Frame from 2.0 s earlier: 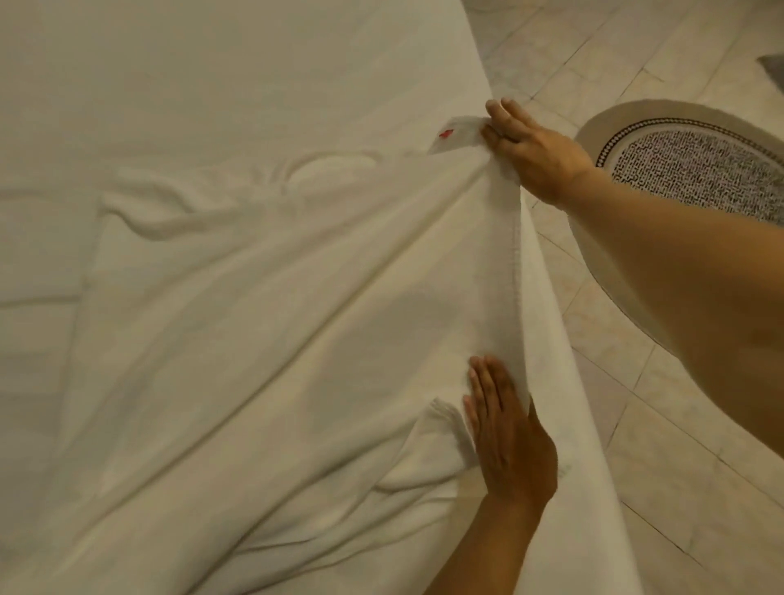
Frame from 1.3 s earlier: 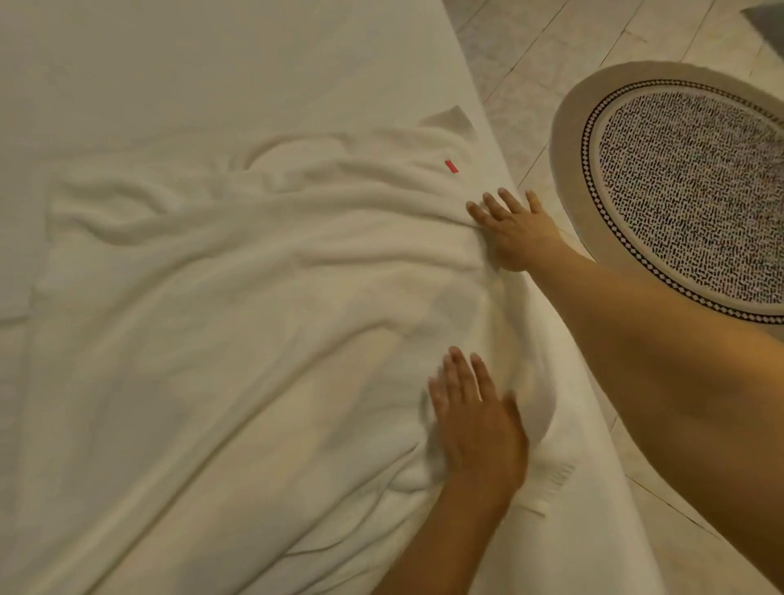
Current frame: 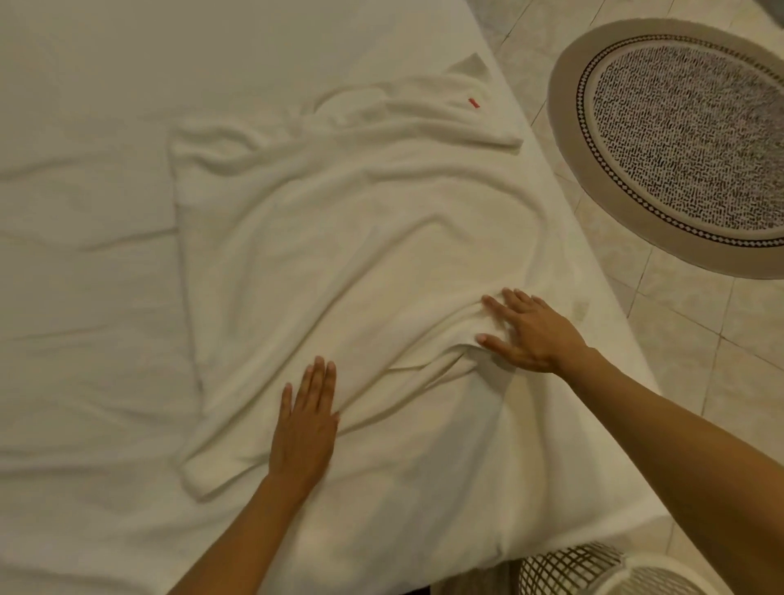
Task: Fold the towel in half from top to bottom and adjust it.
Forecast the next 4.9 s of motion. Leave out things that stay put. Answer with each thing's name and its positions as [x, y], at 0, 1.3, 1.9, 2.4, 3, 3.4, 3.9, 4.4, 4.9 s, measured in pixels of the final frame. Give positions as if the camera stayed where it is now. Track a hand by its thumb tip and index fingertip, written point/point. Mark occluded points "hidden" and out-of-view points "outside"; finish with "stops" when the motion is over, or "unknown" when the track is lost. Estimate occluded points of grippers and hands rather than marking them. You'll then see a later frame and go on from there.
white towel: [355, 252] [368, 253] [370, 250] [378, 262] [394, 257] [400, 259] [402, 266] [401, 264] [395, 258]
left hand: [335, 431]/[324, 365] [414, 398]/[406, 355] [390, 401]/[404, 355] [423, 420]/[424, 377] [395, 422]/[383, 405] [332, 445]/[351, 405] [333, 492]/[336, 428] [344, 446]/[354, 394] [306, 437]/[316, 385]
right hand: [482, 336]/[488, 293] [578, 346]/[564, 305] [570, 336]/[562, 297] [600, 373]/[592, 328] [495, 379]/[466, 338] [497, 378]/[459, 345] [546, 390]/[515, 335] [535, 379]/[504, 329] [545, 361]/[516, 319]

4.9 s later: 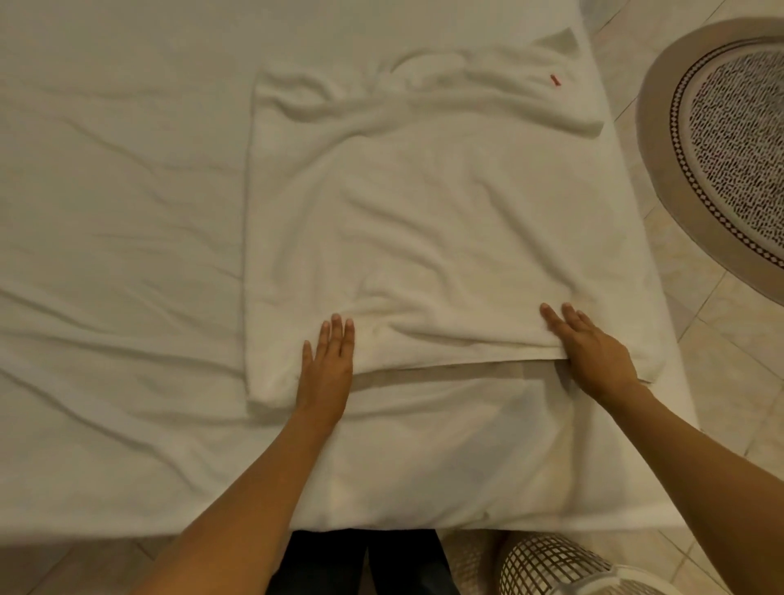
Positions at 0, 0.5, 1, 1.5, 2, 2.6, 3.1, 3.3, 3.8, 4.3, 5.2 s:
white towel: [439, 221] [430, 231] [422, 284] [425, 285] [416, 255] [419, 246] [416, 258] [422, 258] stops
left hand: [325, 368]/[342, 325] [271, 409]/[304, 357] [156, 566]/[225, 484] [218, 448]/[251, 402] [225, 290]/[242, 233] [252, 106]/[257, 58] [341, 107]/[332, 70] [356, 131]/[348, 111] [336, 120]/[323, 91] [382, 132]/[369, 108] [562, 170]/[596, 135]
right hand: [570, 348]/[548, 301] [574, 391]/[534, 338] [528, 517]/[492, 448] [544, 515]/[518, 448] [587, 339]/[567, 298] [566, 122]/[555, 76] [493, 121]/[494, 78] [468, 133]/[478, 113] [515, 122]/[525, 100] [550, 168]/[574, 151] [557, 231]/[597, 229]

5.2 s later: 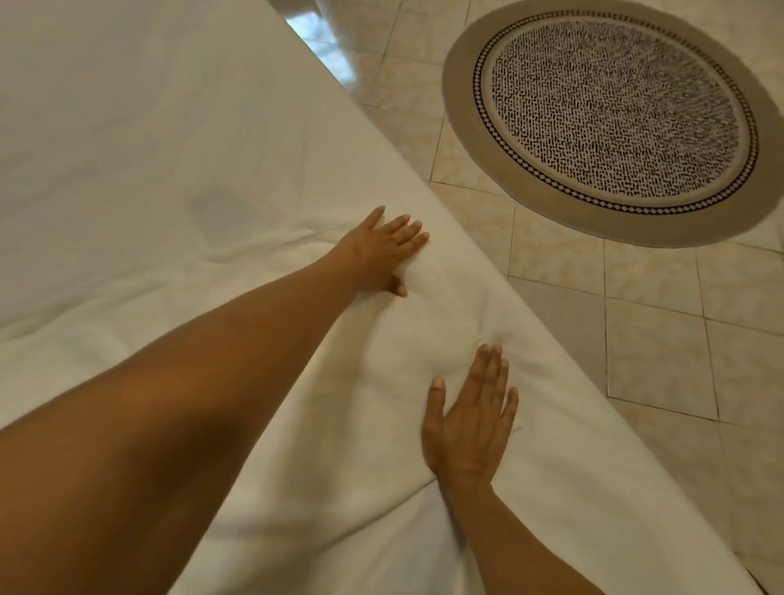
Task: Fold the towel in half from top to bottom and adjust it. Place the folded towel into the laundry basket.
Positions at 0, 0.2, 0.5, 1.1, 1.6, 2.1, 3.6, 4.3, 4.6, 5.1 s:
white towel: [331, 386] [331, 386] [317, 389] [236, 410] [189, 409] [137, 431] outside outside outside outside
left hand: [409, 288]/[424, 227] [401, 293]/[414, 236] [392, 285]/[400, 256] [252, 292]/[283, 270] outside outside outside outside outside outside
right hand: [444, 382]/[488, 350] [442, 381]/[487, 349] [442, 379]/[484, 351] [395, 452]/[403, 414] outside/[62, 518] outside outside [177, 583]/[108, 531] [172, 555]/[112, 508] outside

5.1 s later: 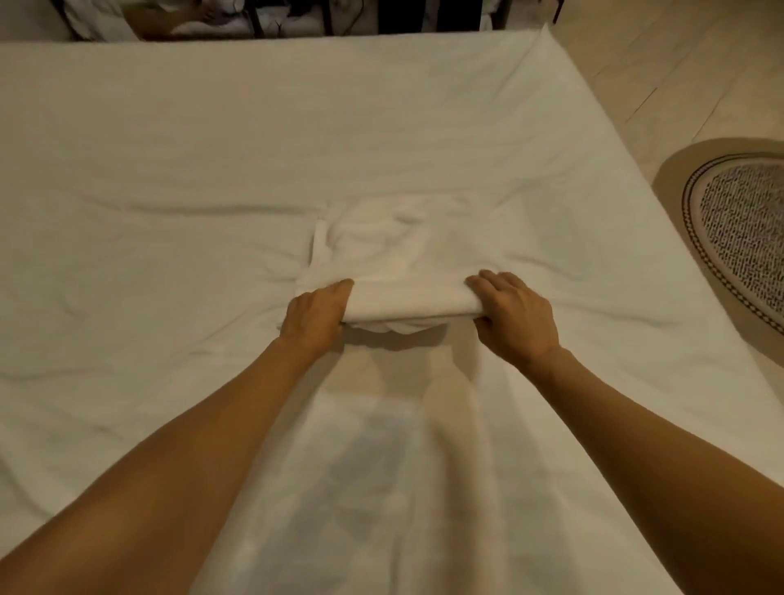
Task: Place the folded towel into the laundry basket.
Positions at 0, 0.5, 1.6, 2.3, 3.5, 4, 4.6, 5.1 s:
white towel: [404, 270] [416, 387] outside hidden hidden hidden outside outside
left hand: [338, 318]/[348, 278] [306, 418]/[323, 346] [671, 549]/[776, 475] unknown
right hand: [481, 314]/[473, 288] [533, 457]/[520, 396] outside unknown

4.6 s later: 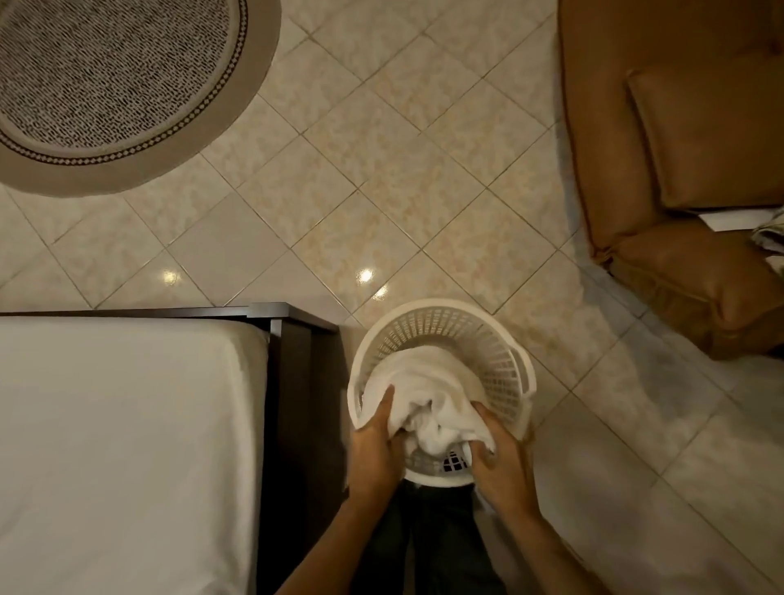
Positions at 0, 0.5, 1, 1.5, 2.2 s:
white towel: [426, 400] [458, 376] [446, 401] [445, 403] [452, 405]
left hand: [405, 423]/[393, 382] [422, 366]/[444, 371] [430, 399]/[433, 401] [439, 399]/[435, 390] [445, 420]/[437, 393]
right hand: [471, 436]/[466, 401] [492, 419]/[481, 384] [479, 412]/[464, 415] [468, 407]/[466, 395] [485, 427]/[488, 406]

